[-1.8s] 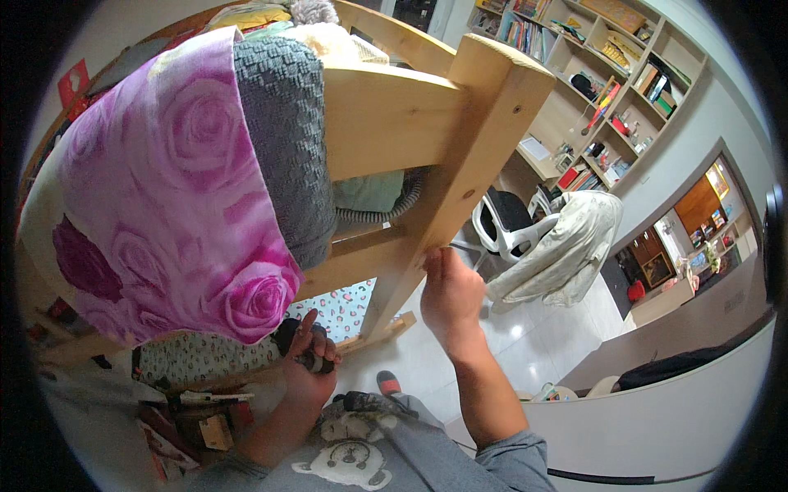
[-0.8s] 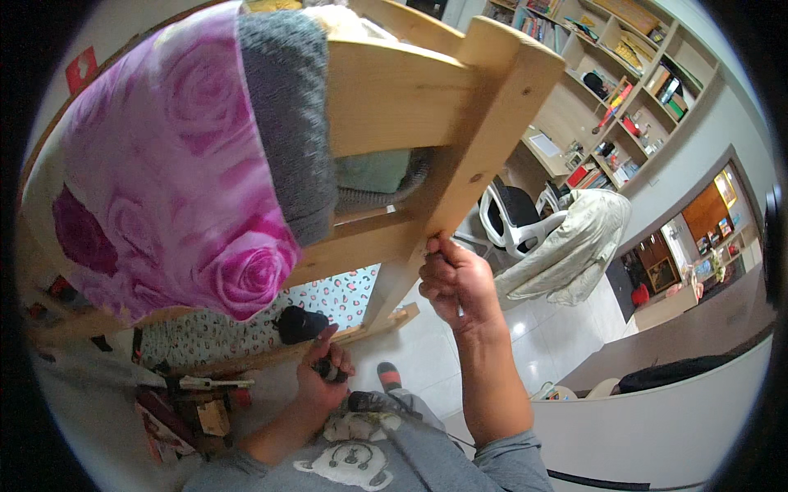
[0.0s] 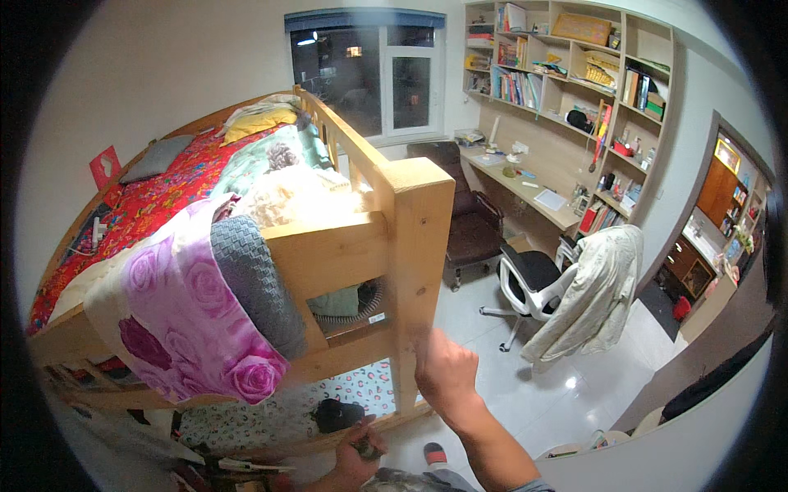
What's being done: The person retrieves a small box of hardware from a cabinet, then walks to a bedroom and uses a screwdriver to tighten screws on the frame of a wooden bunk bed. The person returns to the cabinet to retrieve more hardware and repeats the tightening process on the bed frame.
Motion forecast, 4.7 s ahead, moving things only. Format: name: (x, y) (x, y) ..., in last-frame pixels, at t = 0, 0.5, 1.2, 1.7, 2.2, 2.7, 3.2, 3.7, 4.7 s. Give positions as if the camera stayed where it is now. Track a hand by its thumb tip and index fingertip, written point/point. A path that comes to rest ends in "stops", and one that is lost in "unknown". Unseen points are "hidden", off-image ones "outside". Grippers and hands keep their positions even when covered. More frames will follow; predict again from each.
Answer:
stubby black and grey screwdriver: (366, 448) (375, 434) (439, 414) (471, 376) (471, 373) (470, 389) (462, 402) (466, 394) (476, 372)
small silver metal bit: hidden (435, 358) (450, 364) (440, 356) (452, 351) (444, 365) (447, 373) (452, 374) hidden
left hand: (360, 425)/(371, 417) (368, 416)/(373, 412) (412, 403)/(419, 395) (443, 367)/(449, 365) (444, 363)/(450, 360) (443, 380)/(448, 377) (439, 392)/(440, 385) (445, 383)/(445, 377) (473, 355)/(480, 356)
right hand: (428, 342)/(431, 346) (422, 348)/(421, 353) (435, 355)/(428, 358) (443, 353)/(432, 356) (455, 345)/(440, 345) (448, 362)/(442, 362) (451, 369)/(445, 366) (462, 368)/(454, 364) (463, 351)/(463, 351)

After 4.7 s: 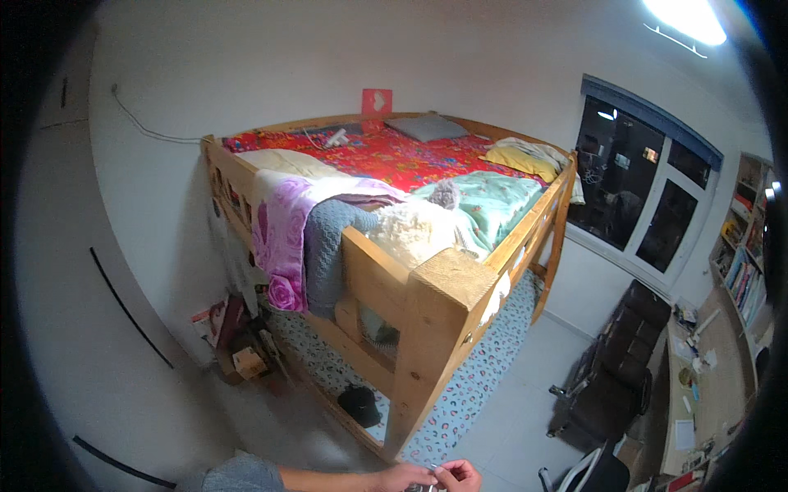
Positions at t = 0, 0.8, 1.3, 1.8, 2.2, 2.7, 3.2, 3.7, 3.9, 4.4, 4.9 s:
stubby black and grey screwdriver: (419, 488) outside hidden hidden hidden hidden hidden hidden hidden hidden hidden
left hand: (437, 479)/(439, 486) outside unknown
right hand: (440, 470)/(442, 470) outside unknown

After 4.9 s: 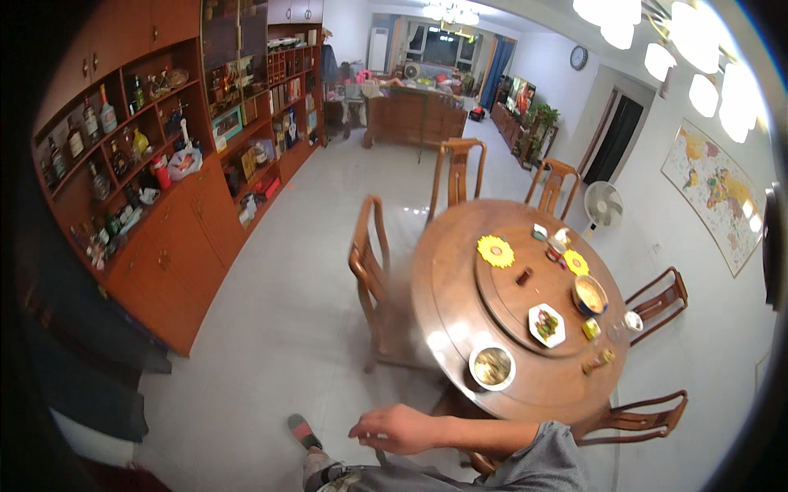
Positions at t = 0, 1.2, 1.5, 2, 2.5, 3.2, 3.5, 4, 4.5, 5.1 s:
stubby black and grey screwdriver: hidden (319, 146) (399, 114) (433, 109) (466, 96) (464, 94) (472, 82) (458, 77) stops
small silver metal bit: hidden hidden (403, 111) hidden hidden hidden (471, 82) hidden hidden hidden
left hand: outside (318, 141)/(319, 143) (403, 111)/(402, 113) (433, 108)/(434, 108) (466, 95)/(467, 96) (460, 93)/(464, 93) (470, 81)/(472, 82) (456, 77)/(458, 77) stops
right hand: (363, 443)/(354, 436) (384, 158)/(383, 158) (407, 205)/(408, 210) (467, 159)/(467, 162) (482, 145)/(481, 147) (505, 118)/(505, 118) (486, 116)/(486, 117) (482, 104)/(481, 105) (471, 99)/(471, 100) (475, 85)/(474, 86)

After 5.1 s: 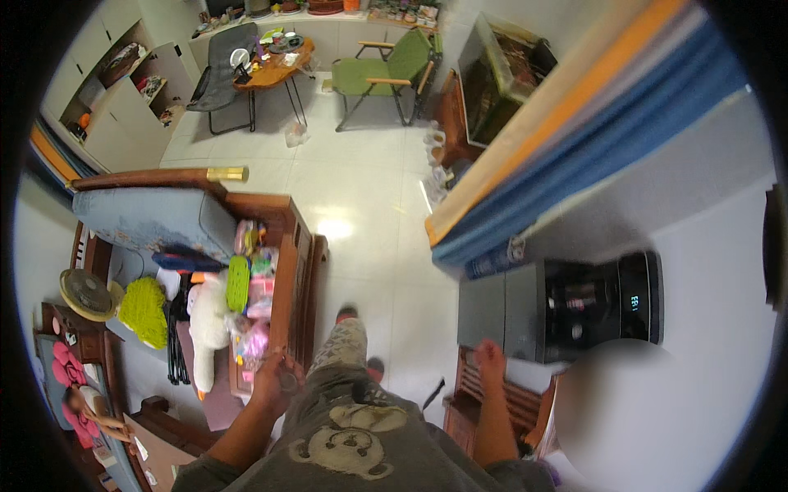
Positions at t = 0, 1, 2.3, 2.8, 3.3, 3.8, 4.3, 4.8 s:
stubby black and grey screwdriver: (287, 379) (230, 84) (106, 98) (108, 98) (111, 98) (113, 97) (114, 103) (118, 109)
small cardboard hardware box: hidden hidden hidden hidden hidden (172, 101) (126, 78) (119, 92)
left hand: (279, 344)/(288, 360) (220, 86)/(224, 85) (103, 95)/(105, 96) unknown
right hand: (484, 351)/(483, 347) (339, 72)/(341, 78) (168, 114)/(169, 115) (163, 121)/(163, 120) (160, 114)/(161, 113) (179, 100)/(182, 97) (137, 72)/(138, 71) (126, 87)/(128, 83)

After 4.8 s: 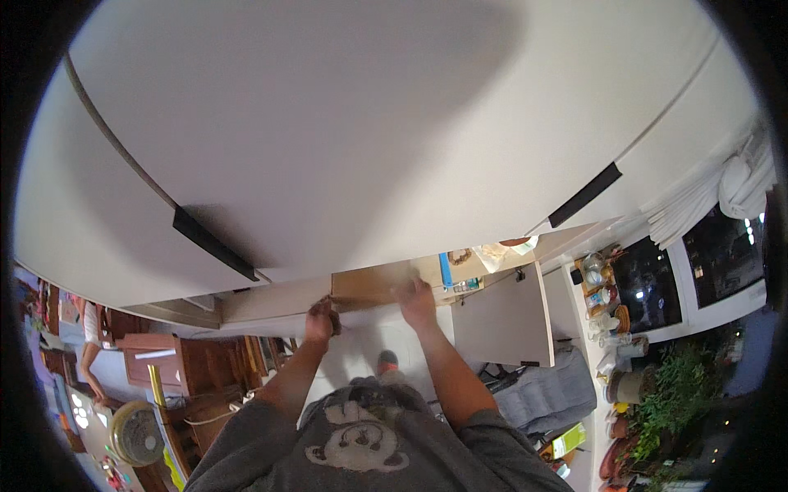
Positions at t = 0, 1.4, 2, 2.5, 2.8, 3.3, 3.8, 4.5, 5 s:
stubby black and grey screwdriver: (332, 322) hidden hidden hidden hidden (319, 324) (399, 450) hidden hidden
long silver hex key: hidden hidden (385, 326) (386, 341) (390, 369) (417, 460) outside outside hidden
left hand: (327, 299)/(334, 301) (339, 256)/(344, 259) (355, 283)/(352, 281) (357, 281)/(358, 280) (349, 268)/(356, 266) (329, 312)/(334, 313) (411, 445)/(415, 445) outside unknown
right hand: (396, 290)/(413, 274) (382, 289)/(385, 283) (381, 327)/(383, 326) (384, 357)/(383, 356) (385, 392)/(383, 389) (407, 473)/(407, 473) outside outside unknown

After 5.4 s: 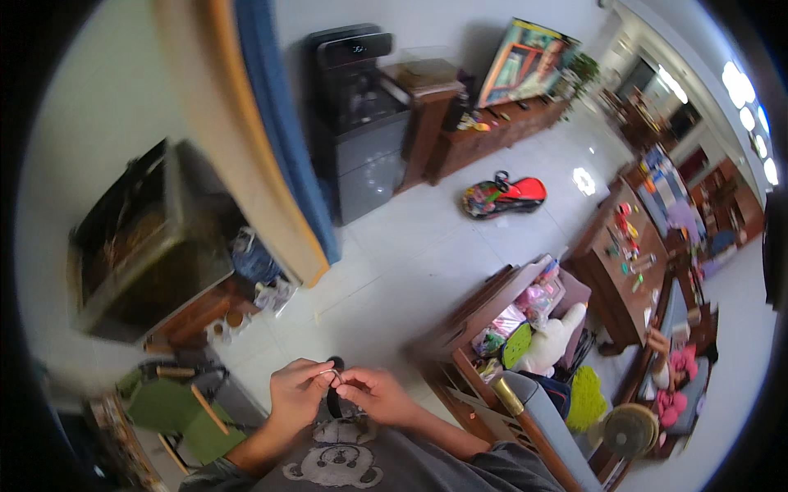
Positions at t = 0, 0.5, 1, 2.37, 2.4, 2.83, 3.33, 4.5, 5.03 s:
stubby black and grey screwdriver: hidden (446, 220) (548, 143) (617, 104) (618, 104) hidden hidden hidden hidden
long silver hex key: (337, 380) (468, 223) (569, 154) hidden hidden hidden hidden hidden hidden
left hand: (335, 376)/(333, 365) (465, 221)/(463, 228) (555, 145)/(554, 149) (617, 102)/(618, 105) (618, 102)/(619, 105) (590, 113)/(588, 113) (623, 116)/(621, 116) (666, 151)/(665, 151) (677, 146)/(677, 147)
right hand: (343, 389)/(339, 386) (474, 226)/(475, 221) (575, 161)/(570, 158) (616, 173)/(615, 176) (616, 172)/(615, 174) (632, 144)/(631, 145) (647, 132)/(646, 133) (664, 169)/(663, 170) (681, 172)/(681, 171)

